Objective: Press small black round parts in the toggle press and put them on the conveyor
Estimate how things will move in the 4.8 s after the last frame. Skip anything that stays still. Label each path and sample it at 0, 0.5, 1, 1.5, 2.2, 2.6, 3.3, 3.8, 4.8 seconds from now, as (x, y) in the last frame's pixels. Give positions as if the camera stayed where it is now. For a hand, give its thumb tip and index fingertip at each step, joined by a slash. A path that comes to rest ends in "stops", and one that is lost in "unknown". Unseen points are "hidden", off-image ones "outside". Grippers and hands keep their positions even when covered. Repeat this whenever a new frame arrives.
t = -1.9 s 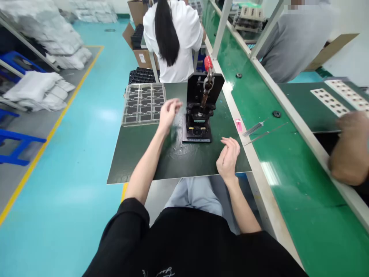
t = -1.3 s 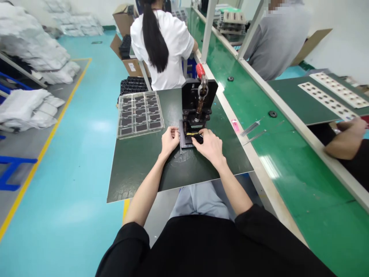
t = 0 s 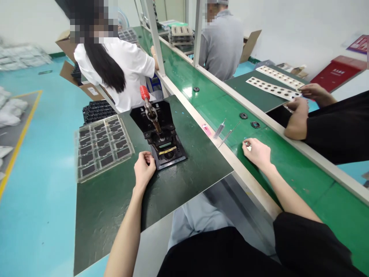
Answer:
right hand: (244, 145)/(242, 144) (234, 156)/(233, 156) (235, 157)/(235, 158) (235, 156)/(235, 158) (235, 155)/(235, 159) (234, 154)/(230, 155) (236, 150)/(233, 153) (240, 149)/(234, 142) (246, 148)/(239, 156)

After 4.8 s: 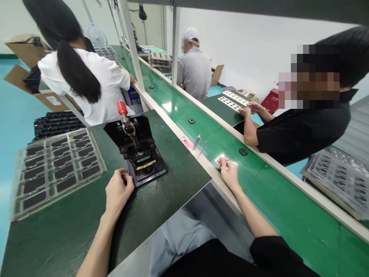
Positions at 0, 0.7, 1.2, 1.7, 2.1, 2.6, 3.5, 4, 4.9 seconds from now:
small black round part: (192, 121) (192, 121) (199, 129) (207, 185) (164, 188) (160, 192) (163, 194) (162, 194) (163, 190)
thin white stick: hidden hidden hidden hidden (176, 176) (167, 151) (162, 163) (157, 165) (184, 171)
left hand: (129, 176)/(128, 174) (130, 176)/(130, 174) (131, 176)/(132, 173) (169, 188)/(172, 185) (166, 183)/(169, 180) (174, 187)/(171, 179) (179, 189)/(175, 184) (178, 190)/(173, 184) (179, 192)/(170, 183)
right hand: (221, 158)/(217, 166) (217, 140)/(214, 141) (197, 128)/(198, 132) (218, 183)/(211, 185) (175, 181)/(170, 182) (165, 153)/(161, 154) (164, 162)/(160, 164) (159, 164)/(156, 166) (179, 170)/(184, 177)

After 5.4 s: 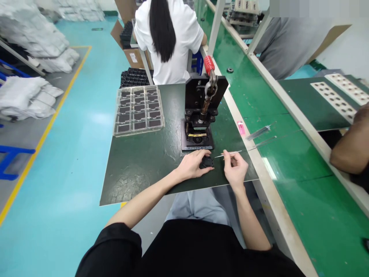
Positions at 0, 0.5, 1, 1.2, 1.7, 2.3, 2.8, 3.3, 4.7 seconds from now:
thin white stick: (228, 154) (224, 156) (222, 156) (221, 157) (223, 158) (225, 158) (225, 161) (224, 160) (238, 153)
right hand: (224, 152)/(223, 160) (219, 156)/(222, 166) (216, 157)/(220, 168) (215, 158)/(217, 167) (235, 158)/(229, 152) (225, 161)/(222, 156) (222, 161)/(229, 162) (223, 162)/(225, 160) (231, 152)/(228, 152)

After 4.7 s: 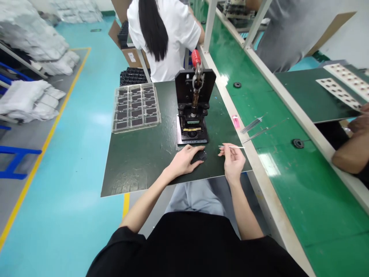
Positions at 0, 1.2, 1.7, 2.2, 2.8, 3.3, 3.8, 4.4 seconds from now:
small black round part: (199, 156) (194, 133) (194, 133) (194, 133) (193, 134) (269, 160) hidden hidden
small black round part: (237, 85) (237, 85) (237, 85) (237, 85) (237, 85) (237, 85) (237, 85) (267, 128)
red-handled toggle press lever: (196, 58) (196, 59) (200, 111) (198, 86) (196, 60) stops
left hand: (202, 163)/(205, 150) (190, 146)/(183, 130) (191, 145)/(184, 131) (192, 145)/(183, 131) (189, 145)/(182, 130) stops
right hand: (226, 146)/(223, 146) (197, 42)/(199, 71) (199, 117)/(196, 110) unknown

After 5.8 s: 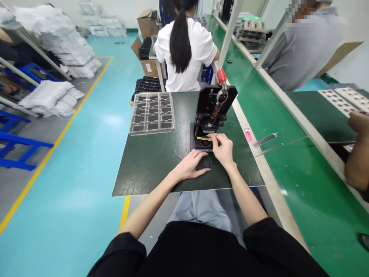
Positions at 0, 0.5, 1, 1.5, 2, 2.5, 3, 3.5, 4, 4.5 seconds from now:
thin white stick: (212, 138) (217, 151) (214, 154) (213, 154) (216, 155) (215, 154) (213, 153) (225, 149) (213, 155) (214, 156)
left hand: (210, 170)/(209, 157) (207, 169)/(209, 151) (207, 169)/(208, 149) (206, 168)/(208, 150) stops
right hand: (211, 135)/(206, 140) (216, 151)/(214, 157) (212, 155)/(209, 161) (212, 155)/(209, 161) (216, 154)/(212, 160) (214, 154)/(211, 160) (209, 154)/(207, 161) (220, 158)/(218, 146) (209, 157)/(209, 157) (209, 158)/(209, 160)

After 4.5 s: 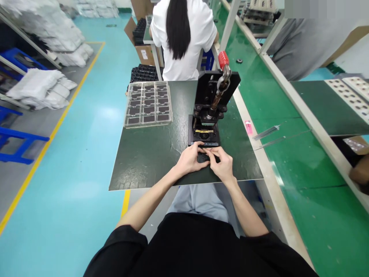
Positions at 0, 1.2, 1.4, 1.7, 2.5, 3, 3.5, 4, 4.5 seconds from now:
small black round part: (203, 157) (203, 156) (205, 156) (204, 152) (207, 134) (205, 134) stops
thin white stick: (212, 149) (213, 150) (226, 148) (236, 154) hidden hidden hidden hidden hidden
left hand: (206, 162)/(204, 146) (207, 162)/(204, 145) (209, 162)/(204, 149) (206, 156)/(202, 141) (191, 107)/(186, 97) (181, 108)/(180, 109) (186, 124)/(187, 121) (186, 125)/(187, 122) (187, 127)/(188, 123)
right hand: (208, 151)/(207, 154) (210, 151)/(209, 153) (224, 146)/(224, 149) (234, 154)/(228, 153) (230, 153)/(227, 152) (206, 138)/(204, 130) stops

